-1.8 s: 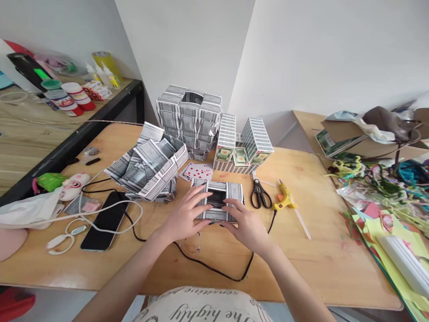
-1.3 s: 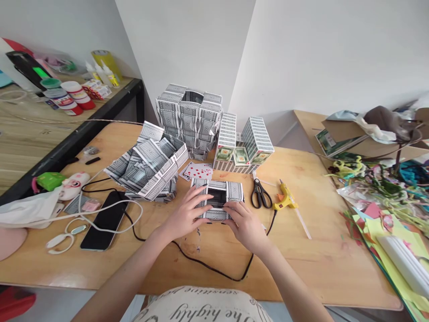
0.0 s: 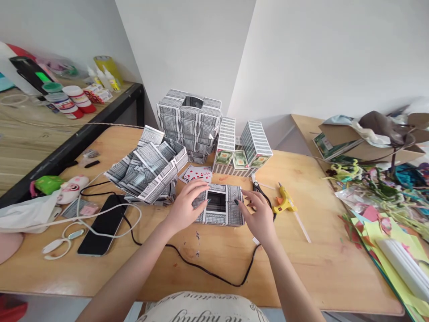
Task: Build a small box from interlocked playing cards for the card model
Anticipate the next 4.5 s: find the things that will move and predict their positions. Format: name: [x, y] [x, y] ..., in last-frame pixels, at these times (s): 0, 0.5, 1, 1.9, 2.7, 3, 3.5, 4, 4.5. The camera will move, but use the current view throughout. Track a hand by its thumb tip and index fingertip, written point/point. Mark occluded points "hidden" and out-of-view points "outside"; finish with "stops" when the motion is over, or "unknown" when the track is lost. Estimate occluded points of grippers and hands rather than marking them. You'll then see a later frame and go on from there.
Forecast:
playing-card box lid with square opening: [217, 204] [216, 204] [216, 204] [215, 205] [216, 207] [218, 213] [217, 214] [217, 214] [216, 210]
left hand: [205, 200]/[211, 189] [220, 192]/[222, 185] [220, 191]/[223, 186] [215, 192]/[216, 185] [195, 188]/[201, 181] [189, 207]/[193, 200] [187, 210]/[191, 201] [189, 210]/[191, 202] [185, 200]/[189, 190]
right hand: [241, 203]/[241, 193] [228, 200]/[240, 185] [229, 200]/[240, 185] [229, 200]/[240, 185] [252, 202]/[243, 192] [255, 202]/[244, 196] [230, 207]/[238, 194] [231, 207]/[238, 195] [255, 206]/[243, 202]

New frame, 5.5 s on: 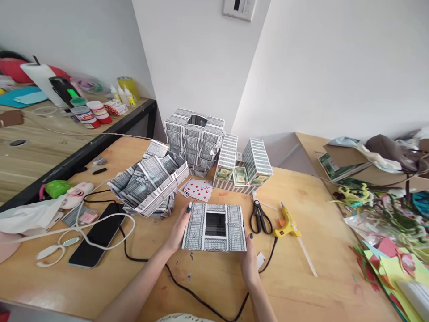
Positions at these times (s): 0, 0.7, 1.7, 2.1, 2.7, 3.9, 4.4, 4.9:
playing-card box lid with square opening: [215, 226] [224, 230] [290, 219] [251, 213] [226, 226] hidden [143, 176] [143, 176]
open playing-card tray: [149, 182] [151, 180] [204, 229] [202, 236] [188, 258] [204, 232] stops
bunch of folded card strips: [152, 171] [154, 170] [204, 221] [205, 228] hidden [208, 225] stops
left hand: [190, 210]/[194, 202] [168, 208]/[162, 190] [191, 260]/[194, 267] [195, 246]/[190, 218] [191, 203]/[196, 193] unknown

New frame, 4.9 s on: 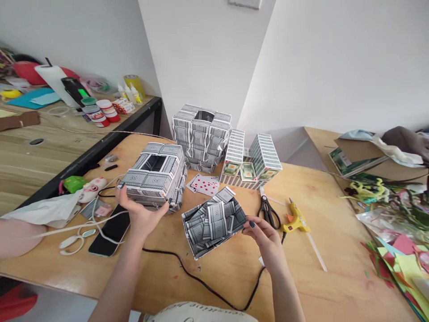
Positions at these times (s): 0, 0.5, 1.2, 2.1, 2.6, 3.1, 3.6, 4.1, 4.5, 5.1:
long folded card strip: hidden hidden hidden [243, 209] [253, 196] [242, 194] [230, 197] [263, 202] [242, 203] [229, 212]
bunch of folded card strips: [217, 218] [216, 219] [220, 222] [222, 223] [218, 225] [197, 201] [207, 197] [191, 189] [202, 195] [212, 214]
right hand: [253, 224]/[248, 218] [246, 214]/[246, 204] [251, 224]/[254, 213] [267, 210]/[266, 212] [273, 212]/[273, 212] [261, 215]/[264, 209] [230, 222]/[235, 204] [252, 214]/[258, 209] [237, 216]/[241, 210] [225, 226]/[228, 209]

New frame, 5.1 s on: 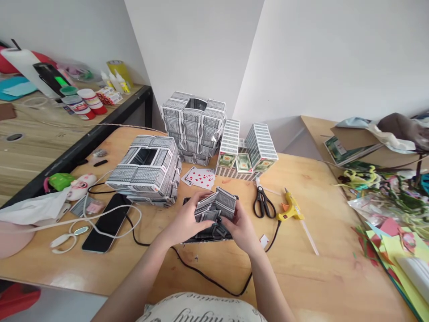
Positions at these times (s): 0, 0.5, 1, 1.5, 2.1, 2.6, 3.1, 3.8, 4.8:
long folded card strip: [225, 205] [243, 209] hidden [218, 207] [222, 175] [222, 182] [224, 182] [233, 177] [232, 185]
bunch of folded card strips: [207, 207] [197, 194] [185, 185] [208, 182] [214, 169] [216, 179] [218, 178] [224, 172] [226, 179]
left hand: [210, 221]/[211, 195] [198, 201]/[195, 193] [198, 196]/[187, 181] [208, 195]/[209, 180] [188, 213]/[187, 192] [184, 214]/[188, 193] [184, 214]/[185, 193] [184, 213]/[184, 192] [189, 209]/[191, 194]
right hand: [221, 218]/[223, 202] [233, 206]/[230, 201] [242, 207]/[239, 196] [218, 201]/[226, 190] [238, 183]/[235, 172] [233, 195]/[231, 182] [239, 196]/[239, 182] [247, 183]/[255, 176] [249, 182]/[253, 178]

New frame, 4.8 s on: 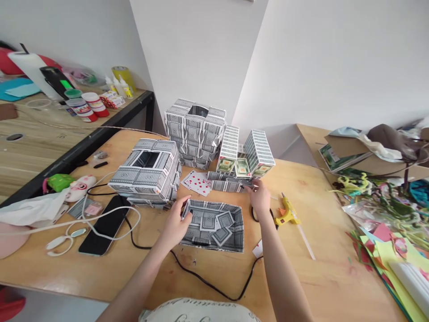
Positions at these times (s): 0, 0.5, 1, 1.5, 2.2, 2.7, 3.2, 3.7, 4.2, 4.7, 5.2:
open playing-card tray: [212, 226] [214, 226] [214, 226] [214, 226] [214, 226] [214, 226] [214, 226] [211, 238] [212, 240] [218, 224] [218, 227]
small folded card square: [225, 220] [225, 220] hidden hidden [233, 208] [249, 197] [250, 200] [249, 193] [248, 197] [229, 197] [229, 197]
small folded card square with red pips: hidden hidden hidden hidden [230, 207] [237, 200] [232, 203] stops
bunch of small folded card squares: [209, 223] [210, 223] [212, 223] [205, 224] [208, 210] [221, 186] [216, 189] stops
left hand: [188, 212]/[190, 197] [203, 223]/[212, 217] [204, 222]/[211, 219] [196, 225]/[201, 225] [203, 210]/[206, 208] [221, 187]/[227, 183] [204, 198]/[209, 196] [196, 208]/[204, 205] [197, 208]/[204, 207] [200, 200]/[207, 198] [201, 199]/[208, 198]
right hand: [247, 186]/[251, 182] [252, 195]/[260, 187] [226, 235]/[216, 217] [222, 240]/[216, 225] [239, 211]/[234, 211] [247, 198]/[247, 194] [250, 202]/[248, 200] [250, 194]/[249, 190] [250, 198]/[250, 198] [229, 198]/[226, 196] [232, 199]/[227, 197]

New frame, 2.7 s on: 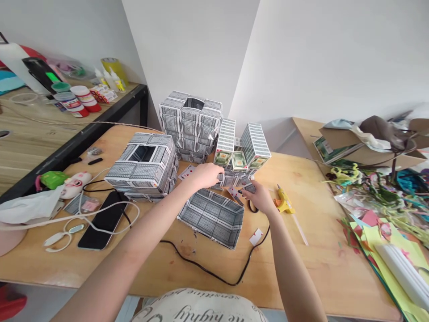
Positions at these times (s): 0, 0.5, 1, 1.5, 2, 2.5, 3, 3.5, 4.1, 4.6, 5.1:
open playing-card tray: [212, 218] [212, 218] [209, 229] [210, 231] [216, 216] [216, 218] [216, 219] stops
small folded card square: [245, 190] [246, 192] [246, 186] [245, 190] [227, 190] [226, 190] [224, 191] [229, 189] [240, 187] [241, 190] [235, 193]
left hand: [218, 181]/[224, 176] [202, 191]/[207, 189] [194, 201]/[202, 199] [195, 201]/[202, 201] [198, 194]/[204, 192] stops
right hand: [244, 191]/[244, 187] [246, 194]/[245, 192] [246, 186]/[246, 183] [247, 191]/[247, 191] [226, 191]/[223, 189] [229, 191]/[224, 190] [227, 192]/[222, 191] [236, 192]/[234, 192] [248, 190]/[242, 186] [245, 189]/[244, 191] [244, 192]/[242, 193]

